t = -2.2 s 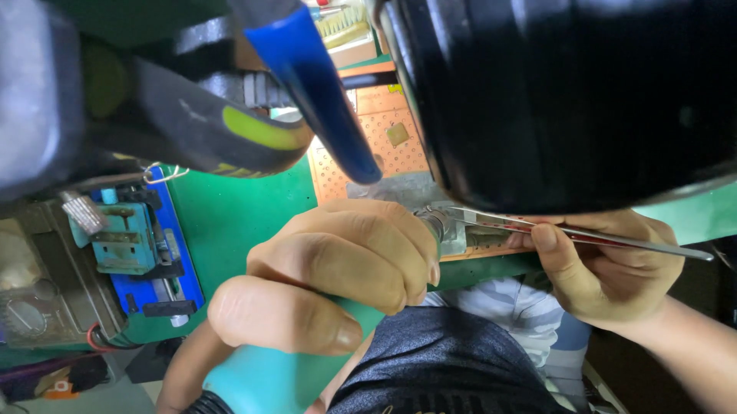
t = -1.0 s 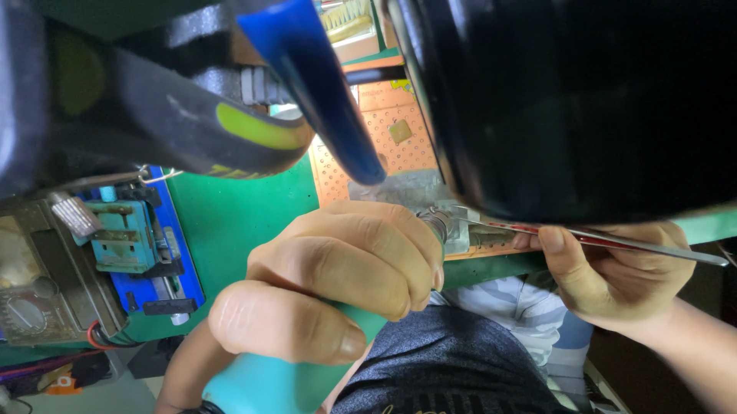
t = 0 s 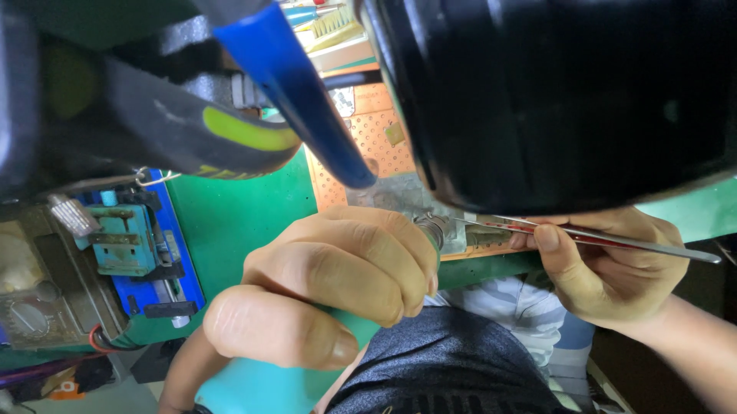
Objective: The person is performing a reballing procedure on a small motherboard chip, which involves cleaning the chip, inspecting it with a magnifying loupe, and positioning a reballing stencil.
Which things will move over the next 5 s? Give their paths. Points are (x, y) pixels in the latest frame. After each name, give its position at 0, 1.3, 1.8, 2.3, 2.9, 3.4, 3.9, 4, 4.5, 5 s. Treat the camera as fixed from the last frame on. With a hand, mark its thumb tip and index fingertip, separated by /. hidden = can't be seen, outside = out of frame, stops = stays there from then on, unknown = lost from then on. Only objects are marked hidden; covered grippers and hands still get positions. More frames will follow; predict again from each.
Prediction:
left hand: (309, 357)/(334, 348) (332, 363)/(328, 345) (313, 356)/(324, 350) (323, 350)/(328, 347) (308, 357)/(326, 348) (296, 351)/(324, 347) (308, 353)/(326, 344) (312, 353)/(325, 344) (312, 361)/(328, 352) (318, 357)/(332, 345)
right hand: (543, 231)/(535, 215) (540, 230)/(528, 235) (545, 228)/(536, 214) (544, 228)/(535, 213) (541, 228)/(528, 234) (541, 229)/(532, 229) (544, 231)/(536, 227) (542, 230)/(532, 232) (542, 228)/(532, 219) (541, 229)/(531, 238)

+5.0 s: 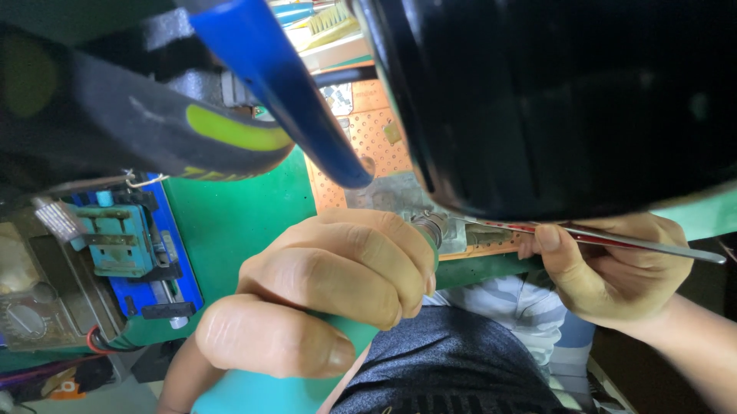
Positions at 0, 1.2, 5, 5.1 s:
metal tweezers: (590, 236) (593, 238) (647, 405) outside
left hand: (314, 367)/(328, 353) (269, 343)/(330, 332) outside outside
right hand: (542, 229)/(532, 238) (545, 230)/(540, 238) (606, 394)/(602, 372) outside

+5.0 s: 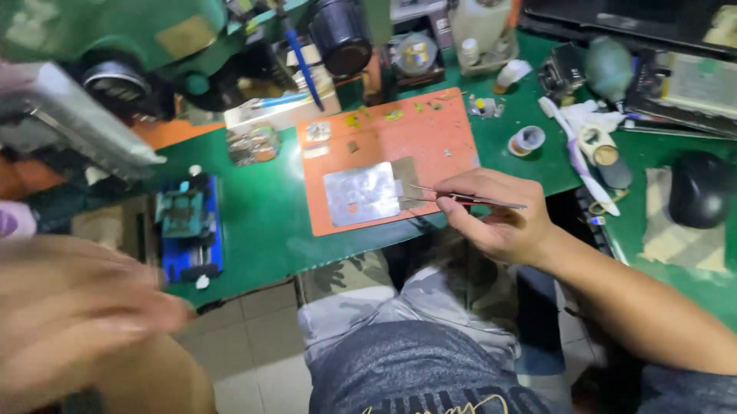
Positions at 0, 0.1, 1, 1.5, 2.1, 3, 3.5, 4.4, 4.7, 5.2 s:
metal tweezers: (466, 199) (525, 168) (678, 94) (530, 193) (517, 159) (505, 127) (495, 133) (512, 142) stops
crumpled white tissue: (590, 117) (590, 117) (593, 93) (436, 189) (384, 134) (361, 150) (348, 145) (374, 151) (375, 148) (386, 142)
left hand: (81, 277)/(100, 301) (271, 309)/(275, 277) (397, 179)/(384, 182) (429, 201)/(443, 199) (382, 153)/(378, 126) (363, 147)/(357, 140) (363, 151)/(347, 145) (382, 156)/(375, 148) (379, 156)/(375, 140) (378, 161)/(381, 130)
right hand: (445, 196)/(442, 187) (497, 165)/(496, 156) (656, 88)/(653, 114) (506, 203)/(501, 195) (564, 140)/(558, 117) (523, 146)/(528, 133) (515, 151)/(514, 136) (554, 104)/(570, 112) (578, 107)/(580, 113) (594, 117)/(591, 127)

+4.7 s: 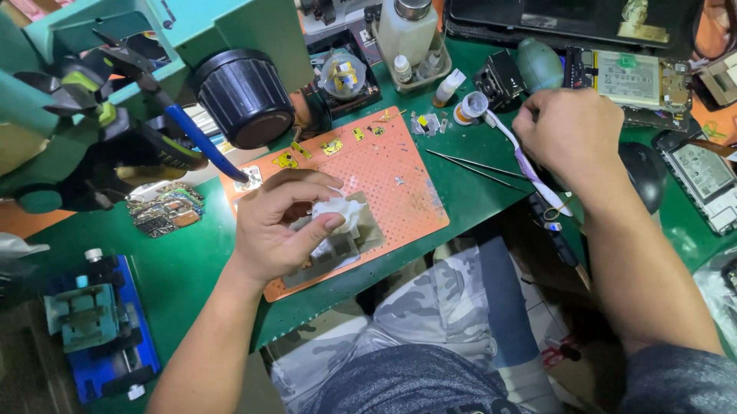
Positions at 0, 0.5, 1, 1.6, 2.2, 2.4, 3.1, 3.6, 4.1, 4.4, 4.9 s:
crumpled white tissue: (337, 215) (349, 203) (348, 207) (349, 208) (350, 208) (353, 210) (354, 210) (359, 212) (398, 227) (407, 249) (392, 236)
razor blade with yellow tape: (516, 124) (516, 124) (516, 124) (516, 124) (516, 124) (516, 124) (516, 124) (537, 108) (400, 251) (371, 261) (375, 250)
left hand: (342, 217)/(333, 198) (341, 219)/(339, 185) (341, 220)/(345, 193) (342, 221)/(348, 196) (342, 220)/(351, 198) (343, 222)/(353, 200) (334, 217)/(352, 198) (335, 220)/(358, 202) (387, 239)/(401, 214) (389, 246)/(410, 226) (397, 240)/(401, 238)
right hand: (530, 115)/(531, 120) (547, 126)/(544, 134) (527, 128)/(521, 122) (534, 129)/(532, 130) (532, 129)/(527, 122) (529, 132)/(525, 119) (543, 127)/(533, 117) (550, 112)/(551, 110) (450, 237)/(425, 216) (431, 239)/(406, 224) (412, 240)/(413, 233)

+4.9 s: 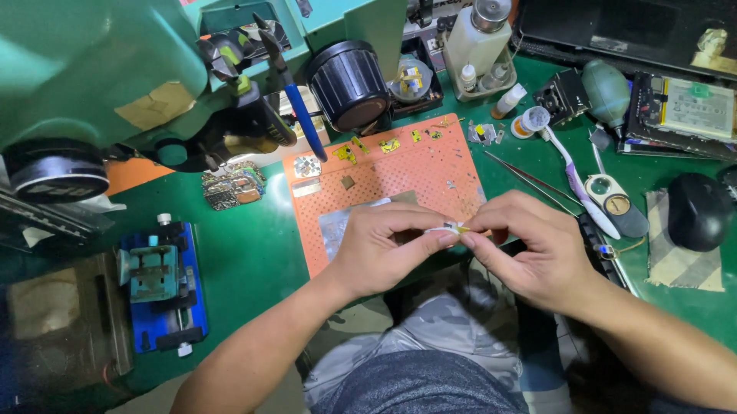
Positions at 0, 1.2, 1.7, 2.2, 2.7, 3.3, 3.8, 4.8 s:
crumpled white tissue: (444, 231) (228, 236) stops
razor blade with yellow tape: (457, 229) (430, 258) (427, 259) (424, 262) (391, 232) (380, 228) (379, 225) (390, 221)
metal reballing stencil: (340, 228) (373, 229) (373, 223) (373, 224) (372, 242) (375, 249) (371, 251) (365, 249)
left hand: (453, 234)/(456, 232) (381, 250)/(375, 198) (362, 235)/(367, 196) (374, 251)/(366, 200) (374, 232)/(376, 203) (374, 221)/(368, 200) (362, 220)/(370, 204) (358, 216)/(367, 209)
right hand: (466, 236)/(468, 229) (436, 264)/(432, 255) (432, 264)/(429, 256) (427, 263)/(424, 256) (396, 239)/(392, 235) (387, 236)/(385, 232) stops

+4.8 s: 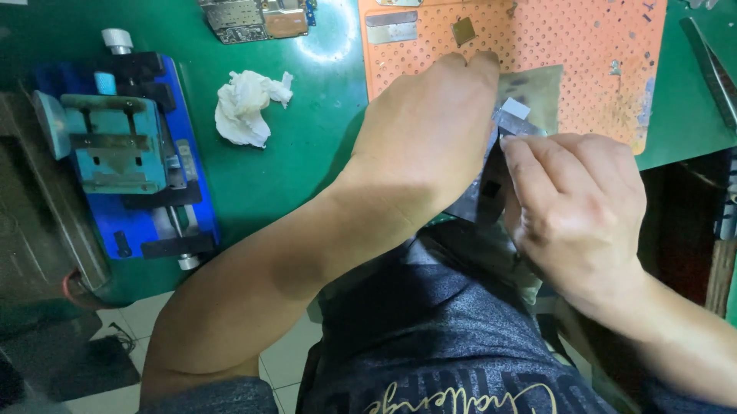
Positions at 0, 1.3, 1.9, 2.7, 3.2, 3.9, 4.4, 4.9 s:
crumpled white tissue: (249, 106) (268, 94) (669, 215) (697, 174) outside outside stops
razor blade with yellow tape: (515, 124) (667, 133) (640, 173) (736, 217) (730, 51) (684, 59) stops
metal reballing stencil: (484, 167) (607, 195) (607, 195) (607, 195) (532, 176) (533, 167) (542, 135) (512, 131)
folding magnifying loupe: hidden outside outside outside outside outside outside (581, 169)
left hand: (459, 106)/(472, 96) (285, 150)/(282, 112) (664, 231)/(668, 213) (710, 200)/(700, 174) (524, 204)/(484, 108) (520, 185)/(500, 126) (535, 143)/(540, 85) (493, 142)/(509, 87)
right hand: (519, 142)/(511, 141) outside/(728, 123) (697, 212)/(710, 184) outside outside outside outside (546, 185)/(577, 142)

